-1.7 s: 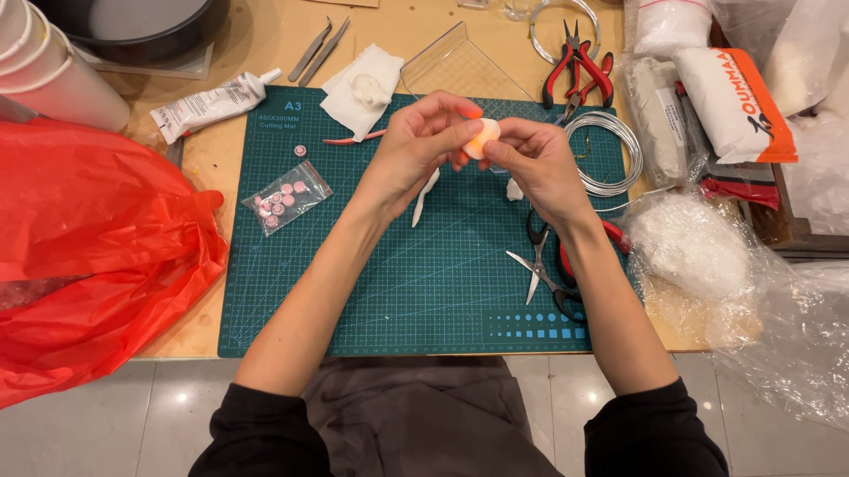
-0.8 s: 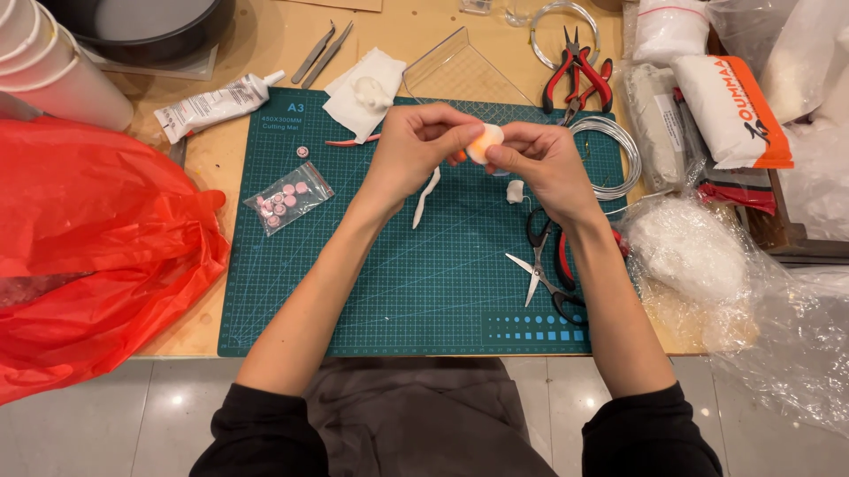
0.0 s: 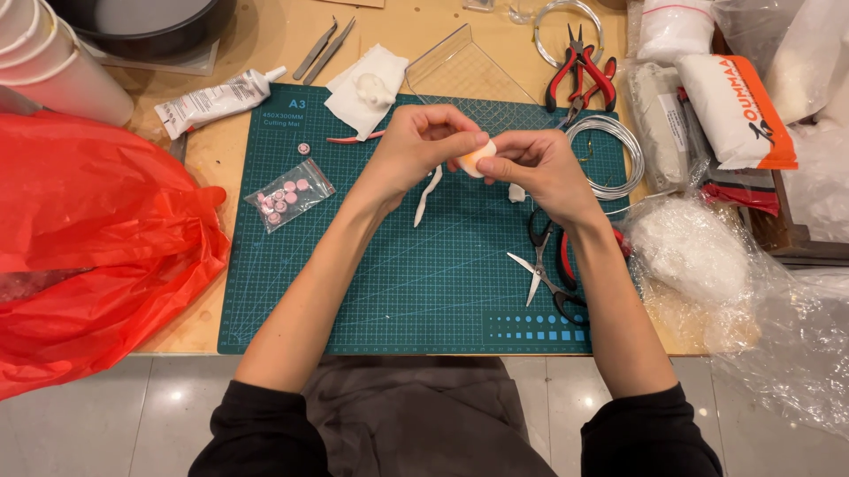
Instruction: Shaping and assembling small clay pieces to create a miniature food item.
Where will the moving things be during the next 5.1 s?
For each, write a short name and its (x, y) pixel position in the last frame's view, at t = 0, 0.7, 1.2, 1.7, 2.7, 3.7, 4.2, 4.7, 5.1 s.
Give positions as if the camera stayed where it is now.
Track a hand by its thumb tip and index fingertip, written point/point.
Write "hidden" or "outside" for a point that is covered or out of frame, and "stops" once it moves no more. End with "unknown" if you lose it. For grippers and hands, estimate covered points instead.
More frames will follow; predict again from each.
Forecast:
white clay piece with glowing orange light: (476, 156) (493, 127) (491, 120) (486, 114) (496, 125) (506, 125) stops
left hand: (479, 138)/(480, 142) (477, 128)/(481, 114) (472, 117)/(482, 98) (468, 111)/(475, 100) (479, 126)/(485, 112) (482, 130)/(483, 118) stops
right hand: (484, 164)/(475, 156) (520, 122)/(490, 127) (497, 131)/(502, 96) (491, 136)/(495, 97) (490, 135)/(492, 108) (500, 130)/(507, 107) (501, 127)/(510, 108) (499, 128)/(508, 107) (505, 133)/(505, 108)

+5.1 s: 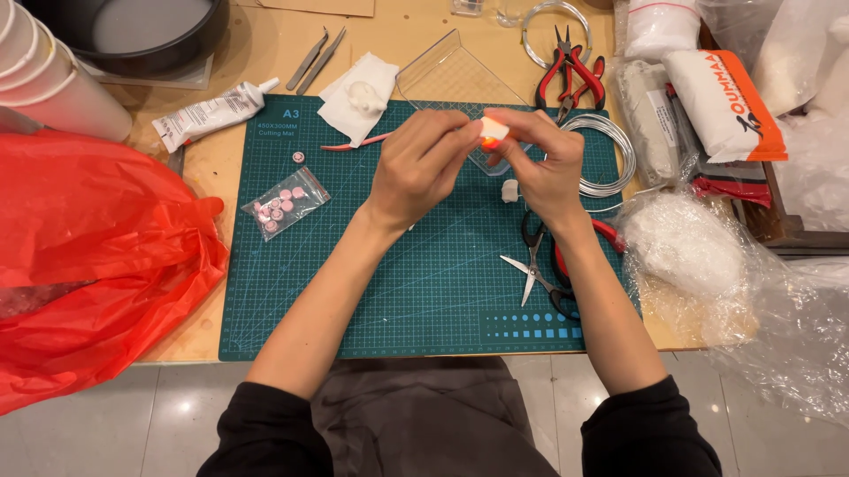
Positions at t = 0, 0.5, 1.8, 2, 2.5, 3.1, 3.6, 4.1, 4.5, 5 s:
left hand: (473, 141)/(473, 125) (472, 149)/(482, 129) (463, 123)/(469, 107) (466, 133)/(474, 109) (465, 135)/(477, 110) (466, 125)/(473, 112) (461, 118)/(470, 117) (465, 124)/(470, 123) (466, 127)/(473, 128) (461, 126)/(466, 131)
right hand: (494, 137)/(494, 113) (492, 137)/(494, 113) (490, 139)/(482, 112) (492, 139)/(500, 86) (493, 138)/(484, 125) (487, 140)/(480, 120) (483, 143)/(478, 126) (487, 138)/(480, 125) (485, 139)/(479, 129) (481, 140)/(473, 128)

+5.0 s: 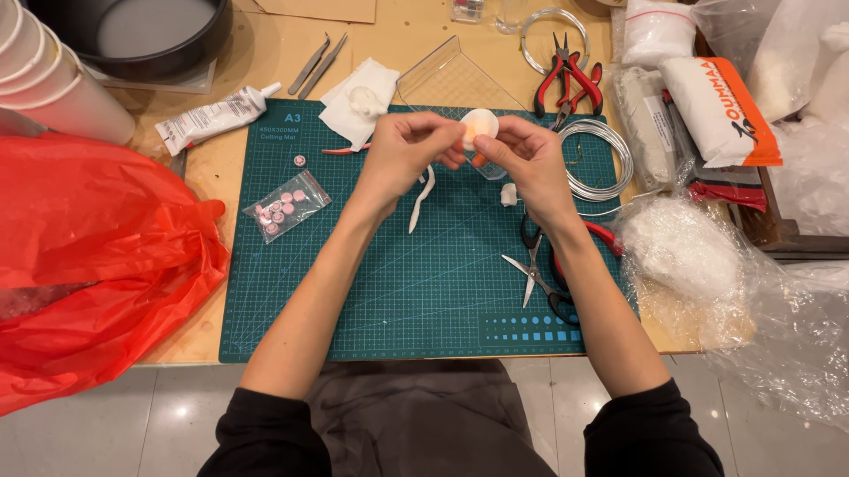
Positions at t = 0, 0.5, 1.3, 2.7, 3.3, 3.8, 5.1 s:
left hand: (459, 128)/(465, 133) (457, 122)/(465, 126) (460, 128)/(464, 126) (461, 127)/(468, 110) (464, 133)/(471, 113) (463, 134)/(472, 114) (455, 128)/(463, 106)
right hand: (480, 141)/(472, 130) (480, 142)/(471, 134) (487, 136)/(469, 134) (486, 137)/(490, 125) (483, 141)/(487, 132) (481, 141)/(486, 133) (476, 141)/(480, 128)

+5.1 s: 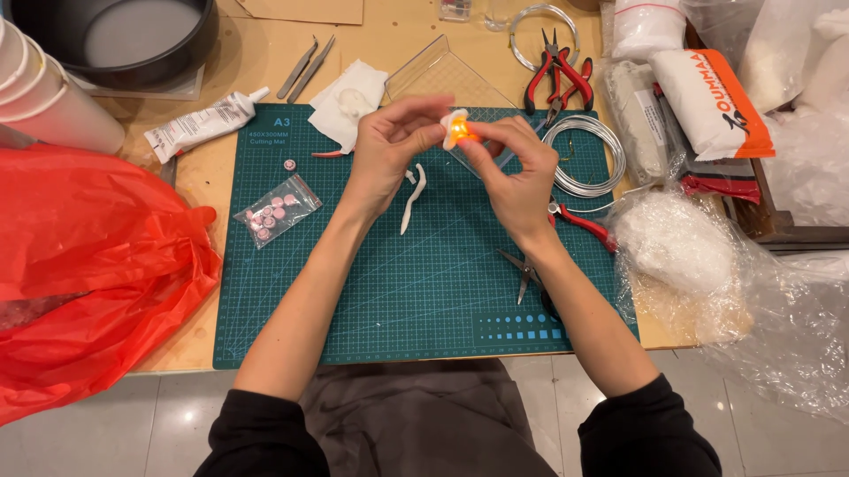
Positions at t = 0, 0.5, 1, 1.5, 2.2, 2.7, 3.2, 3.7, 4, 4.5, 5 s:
white clay piece with glowing orange light: (456, 129) (462, 131) (462, 132) (452, 125) (451, 142) (450, 132) (468, 132) (485, 140) stops
left hand: (442, 129)/(449, 107) (447, 136)/(459, 114) (450, 138)/(462, 117) (441, 131)/(444, 99) (437, 144)/(443, 127) (433, 136)/(438, 117) (459, 140)/(454, 118) (481, 151)/(469, 137) (479, 154)/(469, 141) (471, 160)/(471, 146) (464, 156)/(472, 147)
right hand: (463, 141)/(467, 128) (467, 143)/(471, 134) (466, 143)/(470, 136) (482, 133)/(475, 130) (463, 140)/(461, 117) (461, 142)/(468, 109) (477, 135)/(464, 126) (484, 149)/(469, 133) (486, 147)/(472, 130) (493, 148)/(485, 140) (490, 147)/(482, 142)

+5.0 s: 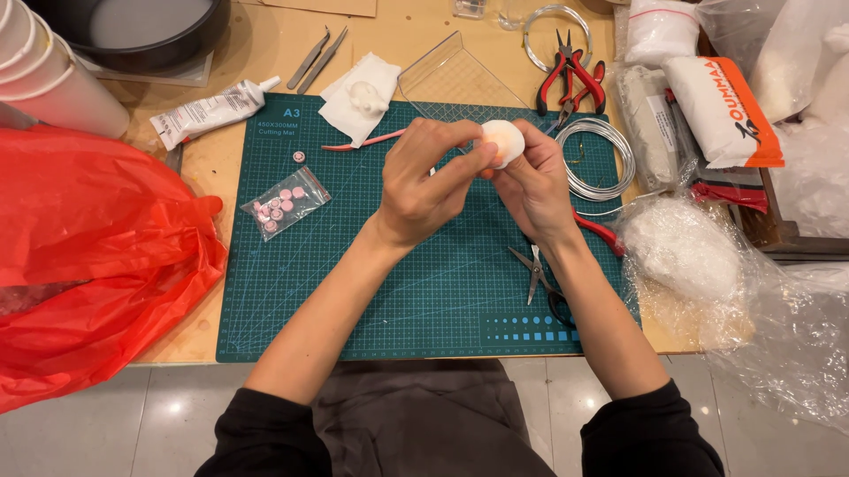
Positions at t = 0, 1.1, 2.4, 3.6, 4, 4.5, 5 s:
white clay piece with glowing orange light: (501, 143) (479, 128) (477, 130) (499, 120) (500, 131) (503, 137) (508, 140)
left hand: (481, 155)/(492, 146) (478, 133)/(477, 113) (468, 128)/(464, 100) (476, 127)/(482, 114) (483, 137)/(487, 121) (483, 151)/(486, 137) (478, 156)/(490, 142)
right hand: (505, 147)/(496, 142) (491, 133)/(491, 112) (480, 144)/(477, 118) (499, 133)/(513, 112) (497, 140)/(493, 128) (495, 145)/(495, 137) (500, 148)/(503, 144)

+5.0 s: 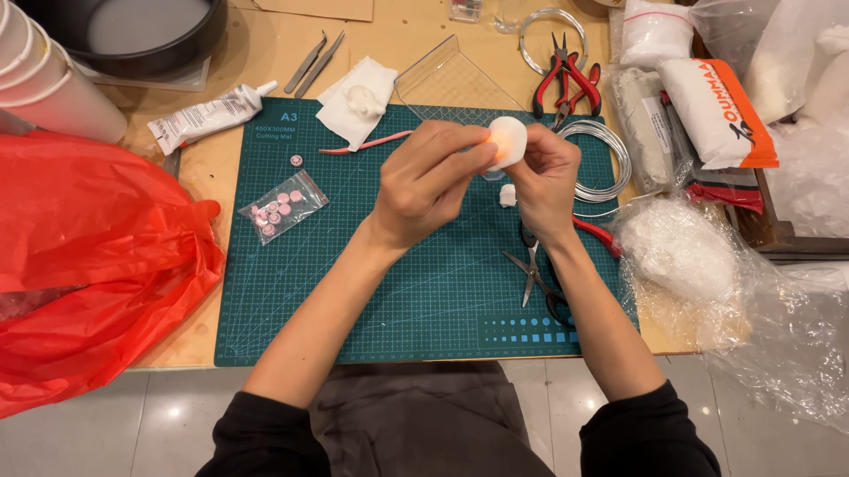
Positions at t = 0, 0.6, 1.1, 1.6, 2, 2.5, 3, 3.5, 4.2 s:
white clay piece with glowing orange light: (505, 142) (508, 143) (503, 143) (501, 141) (499, 143) (497, 140) (519, 119) (501, 177) (469, 183)
left hand: (475, 157)/(487, 143) (492, 158)/(490, 144) (482, 161)/(484, 151) (492, 154)/(483, 145) (481, 161)/(484, 152) (488, 152)/(480, 141) (396, 146)/(396, 138) (498, 195)/(490, 167) (384, 171)/(387, 160)
right hand: (498, 149)/(500, 145) (499, 149)/(503, 146) (498, 150)/(497, 145) (497, 148)/(493, 142) (495, 148)/(492, 145) (495, 146)/(491, 141) (520, 130)/(511, 114) (508, 183)/(493, 169) (486, 181)/(462, 176)

